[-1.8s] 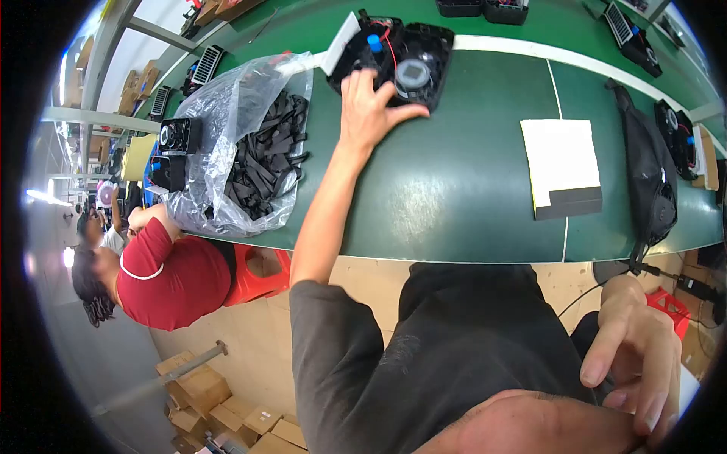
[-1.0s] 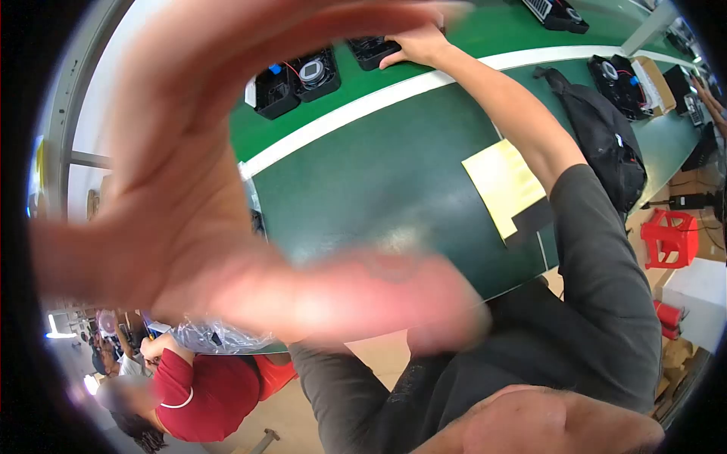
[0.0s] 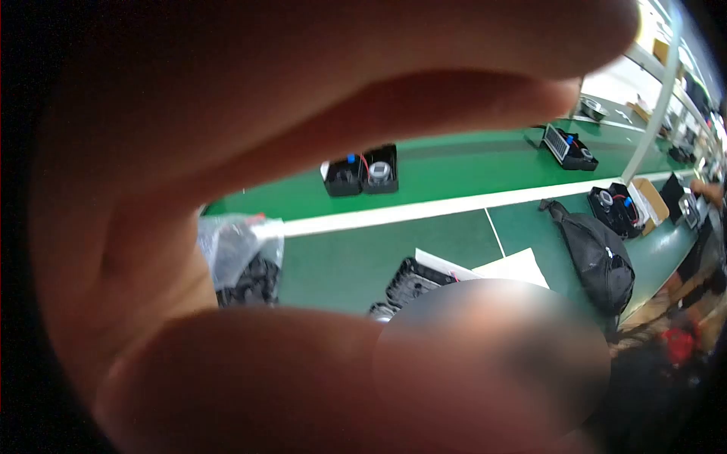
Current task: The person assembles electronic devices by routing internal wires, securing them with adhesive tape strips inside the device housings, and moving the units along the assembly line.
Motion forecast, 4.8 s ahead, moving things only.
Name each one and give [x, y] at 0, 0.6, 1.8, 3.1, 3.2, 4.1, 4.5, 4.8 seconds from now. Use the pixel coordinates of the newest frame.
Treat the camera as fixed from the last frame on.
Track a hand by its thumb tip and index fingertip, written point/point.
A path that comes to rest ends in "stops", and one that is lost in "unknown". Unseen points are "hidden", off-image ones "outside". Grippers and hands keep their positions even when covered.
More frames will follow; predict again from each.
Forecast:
open black device housing with wires: [418, 284] [429, 323] [400, 312] [432, 344] [435, 344] [448, 349] stops
left hand: [440, 313]/[550, 203] [386, 326]/[365, 218] [360, 382]/[351, 333] [428, 409]/[399, 351] [432, 409]/[404, 355] [436, 311]/[451, 296] stops
right hand: [462, 362]/[447, 334] [482, 339]/[487, 301] [460, 337]/[451, 273] [467, 366]/[471, 327] [475, 361]/[478, 326] [463, 304]/[469, 305] [485, 310]/[469, 300] [513, 298]/[505, 286]

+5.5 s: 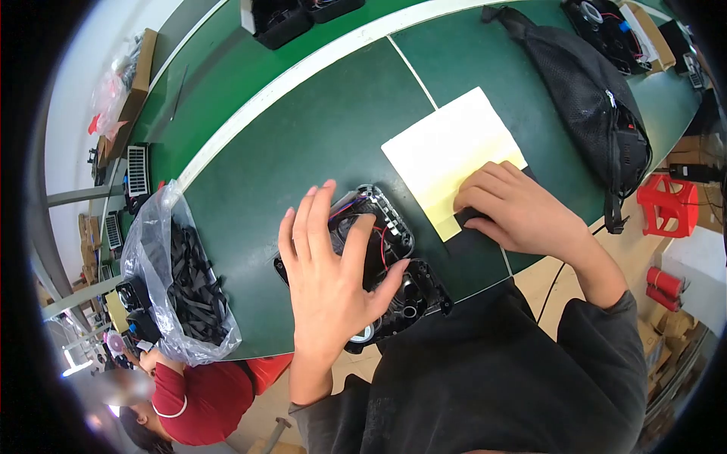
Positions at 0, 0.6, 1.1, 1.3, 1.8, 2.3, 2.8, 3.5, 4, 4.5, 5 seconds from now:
open black device housing with wires: [377, 263] [373, 271] [378, 270] [374, 272] [376, 275] [375, 277] [378, 274] [385, 271] [378, 274] [369, 280] [369, 280]
yellow backing sheet with black tape strips: [457, 166] [457, 166] [447, 181] [445, 172] stops
small black tape strip: [467, 216] [468, 231] [476, 225] [470, 216] [417, 229] [360, 243] [391, 250] [392, 255] hidden hidden hidden
left hand: [396, 265]/[365, 222] [390, 260]/[360, 218] [369, 245]/[360, 241] [372, 256]/[363, 252] [358, 254]/[353, 255] [363, 253]/[355, 256] [380, 260]/[371, 257] [380, 268]/[383, 264] [378, 268]/[382, 263] [218, 288]/[208, 283] [297, 294]/[282, 283]
right hand: [476, 227]/[464, 212] [475, 233]/[473, 225] [458, 230]/[459, 222] [459, 223]/[454, 211] [386, 264]/[379, 254] [384, 259]/[378, 251] [407, 256]/[396, 245] [414, 260]/[413, 254] [419, 285]/[411, 259] [429, 257]/[417, 231] [347, 276]/[317, 244]

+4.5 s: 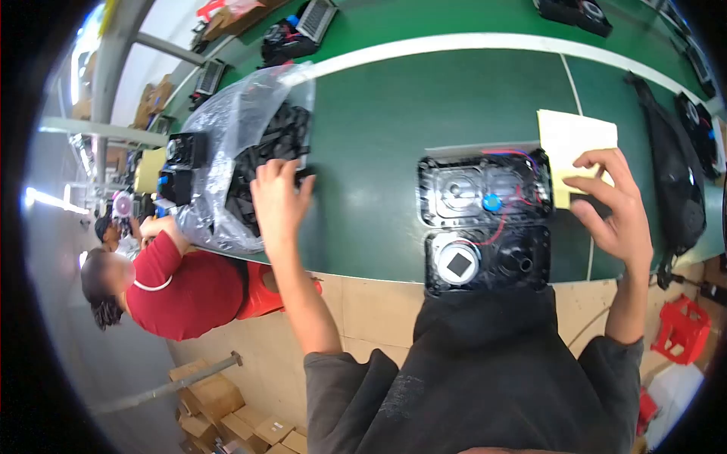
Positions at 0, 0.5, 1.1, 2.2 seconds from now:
open black device housing with wires: [486, 222] [486, 222] [501, 225] [501, 218]
black fabric strap: hidden [529, 163] [551, 157] [563, 149]
left hand: [307, 174]/[299, 164] [495, 166]/[497, 145] [534, 183]/[541, 170] [532, 173]/[531, 165]
right hand: [569, 211]/[572, 183] [562, 161]/[533, 135] [553, 147]/[546, 147] [561, 165]/[546, 147]

